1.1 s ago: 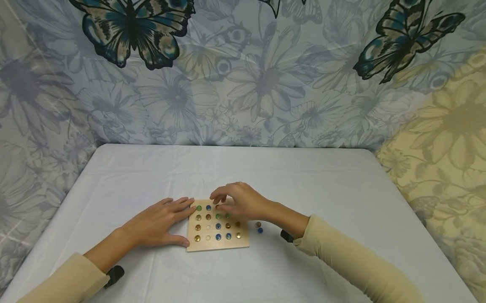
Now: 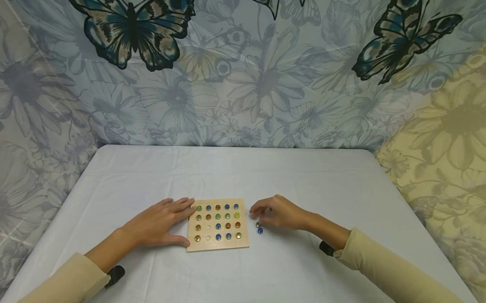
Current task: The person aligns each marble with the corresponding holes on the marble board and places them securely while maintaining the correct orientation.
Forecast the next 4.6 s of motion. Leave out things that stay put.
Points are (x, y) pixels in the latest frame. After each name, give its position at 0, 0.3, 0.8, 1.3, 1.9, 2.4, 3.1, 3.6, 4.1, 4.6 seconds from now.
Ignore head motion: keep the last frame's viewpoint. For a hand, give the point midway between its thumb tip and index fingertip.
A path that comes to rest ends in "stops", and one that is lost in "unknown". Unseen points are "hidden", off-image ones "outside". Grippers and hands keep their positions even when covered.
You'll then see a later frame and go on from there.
olive-gold glass marble: (258, 225) (258, 225) (258, 224) (257, 224) (256, 222) (246, 217) (229, 218) (215, 222) (209, 226) (208, 226)
right hand: (261, 219) (262, 222) (262, 224) (261, 224) (260, 220) (253, 215) (232, 217) (218, 222) (212, 225) (211, 224)

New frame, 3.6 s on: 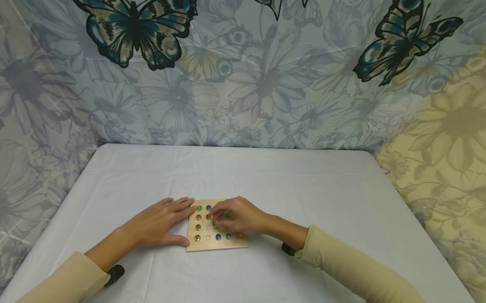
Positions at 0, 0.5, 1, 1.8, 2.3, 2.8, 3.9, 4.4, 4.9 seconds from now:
blue glass marble: (260, 231) (260, 231) (260, 231) (260, 231) (260, 231) (260, 231) (255, 226) (245, 225) (229, 227)
right hand: (218, 222) (212, 225) (211, 224) (228, 215) (256, 220) (264, 229) (259, 225) (249, 224) (232, 228)

